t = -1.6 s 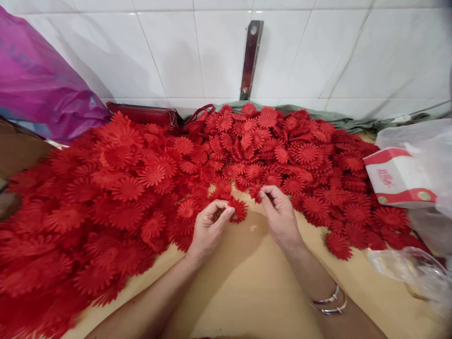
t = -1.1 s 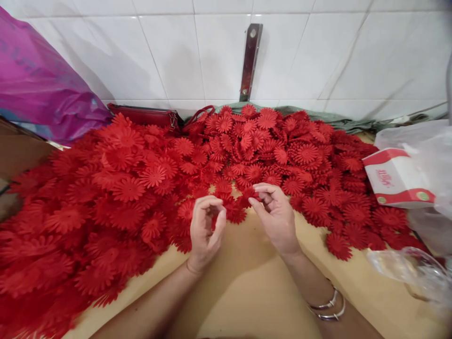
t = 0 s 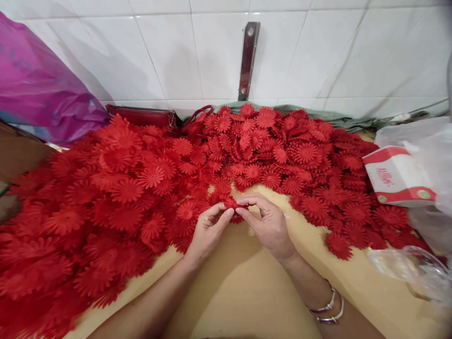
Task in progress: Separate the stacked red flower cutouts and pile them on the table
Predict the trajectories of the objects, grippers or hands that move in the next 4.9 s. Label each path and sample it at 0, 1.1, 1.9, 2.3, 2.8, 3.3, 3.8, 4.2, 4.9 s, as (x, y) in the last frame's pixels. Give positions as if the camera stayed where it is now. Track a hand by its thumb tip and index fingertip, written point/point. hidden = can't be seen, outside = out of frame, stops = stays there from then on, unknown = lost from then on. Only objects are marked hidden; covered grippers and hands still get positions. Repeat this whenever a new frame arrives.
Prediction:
stack of red flower cutouts: (234, 206) (233, 207) (237, 203) (234, 207) (235, 206) (249, 198) (253, 195) (242, 235) (243, 210)
red flower cutout: hidden hidden hidden hidden hidden (234, 203) (224, 203) (221, 199) (219, 189)
left hand: (234, 210)/(237, 213) (236, 210)/(234, 212) (233, 207)/(229, 212) (234, 209)/(233, 214) (235, 213)/(238, 218) (231, 207)/(234, 216) (219, 204)/(218, 212) (217, 201)/(209, 209) (226, 206)/(228, 193)
right hand: (238, 209)/(238, 204) (240, 207)/(237, 207) (249, 202)/(246, 201) (239, 208)/(238, 207) (242, 209)/(240, 210) (255, 197)/(257, 199) (269, 187)/(266, 187) (244, 204)/(248, 195) (247, 205)/(248, 199)

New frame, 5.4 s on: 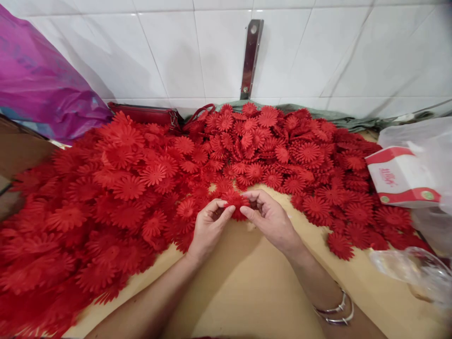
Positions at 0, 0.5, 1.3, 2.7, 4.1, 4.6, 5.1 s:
stack of red flower cutouts: (237, 202) (240, 206) (234, 204) (257, 190) (270, 186) (253, 195) (241, 201)
red flower cutout: hidden hidden hidden hidden (237, 204) (219, 189) hidden
left hand: (236, 207)/(230, 209) (237, 208)/(239, 206) (238, 210)/(236, 217) (224, 200)/(228, 200) (238, 209)/(235, 215) (222, 212)/(225, 198) (241, 215)/(230, 192)
right hand: (241, 208)/(241, 198) (242, 208)/(243, 199) (241, 209)/(237, 205) (266, 190)/(257, 189) (271, 188)/(269, 192) (260, 193)/(254, 186) (246, 201)/(249, 188)

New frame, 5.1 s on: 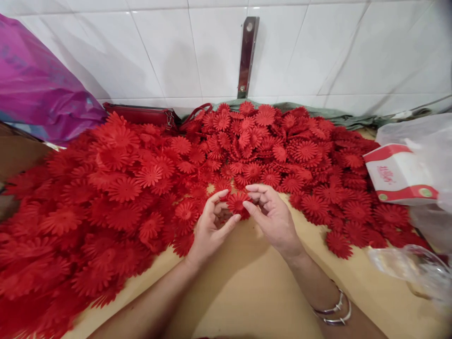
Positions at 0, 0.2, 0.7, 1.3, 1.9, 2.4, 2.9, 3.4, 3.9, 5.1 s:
stack of red flower cutouts: (238, 202) (237, 203) (236, 204) (231, 206) (247, 196) (234, 203) (227, 204) (235, 204) (235, 203) (247, 200)
left hand: (239, 215)/(228, 192) (237, 210)/(234, 204) (239, 212)/(239, 210) (234, 211)/(231, 216) (227, 204)/(229, 203) (236, 210)/(236, 207) (232, 208)/(225, 215) (239, 215)/(237, 212) (237, 211)/(233, 213) (230, 205)/(227, 208)
right hand: (244, 201)/(247, 188) (243, 204)/(245, 191) (242, 208)/(245, 206) (240, 210)/(235, 209) (259, 193)/(257, 187) (240, 205)/(241, 197) (233, 214)/(231, 205) (242, 206)/(243, 206) (241, 206)/(242, 206) (253, 197)/(252, 194)

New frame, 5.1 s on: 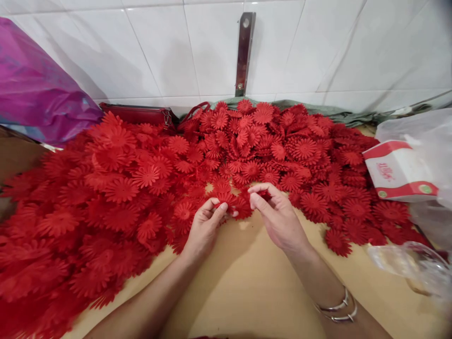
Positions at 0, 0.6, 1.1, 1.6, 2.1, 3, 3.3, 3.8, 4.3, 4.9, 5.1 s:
stack of red flower cutouts: (244, 200) (234, 204) (228, 204) (230, 204) (228, 204) (237, 204) (236, 203) (235, 204) (246, 199) (239, 205) (242, 210)
left hand: (227, 205)/(225, 207) (229, 208)/(235, 213) (232, 210)/(225, 217) (232, 210)/(229, 212) (231, 209)/(228, 219) (229, 208)/(227, 206) (233, 210)/(228, 205) (233, 212)/(230, 209) (223, 209)/(217, 193) (238, 218)/(236, 206) (238, 216)/(238, 206)
right hand: (251, 196)/(250, 193) (235, 208)/(239, 208) (234, 211)/(234, 203) (234, 211)/(236, 199) (232, 212)/(230, 204) (236, 210)/(238, 206) (237, 207)/(241, 203) (237, 207)/(238, 208) (243, 201)/(240, 191) (236, 209)/(246, 218) (235, 208)/(245, 220)

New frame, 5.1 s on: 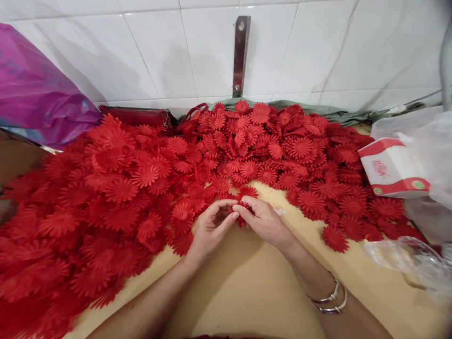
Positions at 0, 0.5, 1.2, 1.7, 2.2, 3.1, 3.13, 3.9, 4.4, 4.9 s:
stack of red flower cutouts: (240, 208) (243, 205) (238, 204) (230, 202) (233, 202) (239, 201) (239, 201) (231, 204) (234, 206) (245, 191)
left hand: (237, 214)/(237, 205) (234, 214)/(237, 215) (230, 211)/(227, 198) (223, 205)/(219, 210) (232, 212)/(229, 212) (227, 209)/(227, 204) (226, 208)/(226, 203) (229, 206)/(221, 212) (231, 210)/(223, 214) (220, 205)/(219, 189)
right hand: (233, 206)/(244, 218) (242, 197)/(250, 217) (237, 200)/(237, 206) (237, 201)/(237, 200) (236, 204)/(239, 206) (237, 204)/(237, 197) (238, 204)/(238, 196) (235, 207)/(234, 198) (244, 197)/(244, 202) (254, 188)/(245, 191)

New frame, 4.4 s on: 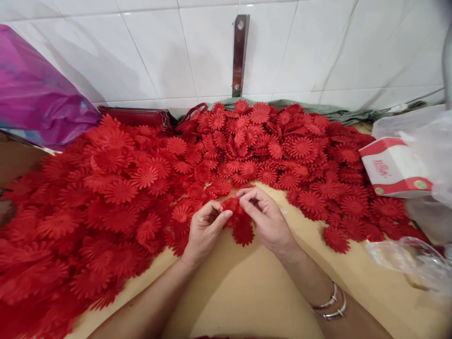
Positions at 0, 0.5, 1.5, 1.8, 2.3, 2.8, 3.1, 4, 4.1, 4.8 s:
stack of red flower cutouts: (234, 207) (245, 191) hidden hidden hidden hidden hidden hidden hidden hidden
layered red flower cutout: (243, 233) (243, 233) (243, 233) (235, 230) (226, 226) (218, 226) (223, 219) (238, 201) (238, 201) (247, 218)
small white wad: hidden hidden (275, 215) (275, 215) (275, 215) (275, 215) (275, 214) (275, 212) (276, 210) (252, 213)
left hand: (231, 211)/(223, 215) (220, 206)/(218, 189) (223, 217)/(230, 212) (257, 246)/(263, 251) (227, 210)/(233, 195) (207, 198)/(204, 188) (235, 238)/(249, 238) (230, 191)/(247, 198) (228, 191)/(247, 197) (245, 209)/(259, 222)
right hand: (244, 198)/(244, 202) (253, 188)/(245, 191) (268, 187)/(263, 184) (249, 203)/(237, 198) (271, 196)/(261, 190) (324, 199)/(317, 192) (282, 216)/(276, 207) (271, 212)/(275, 202) (272, 212)/(273, 204) (258, 218)/(254, 215)

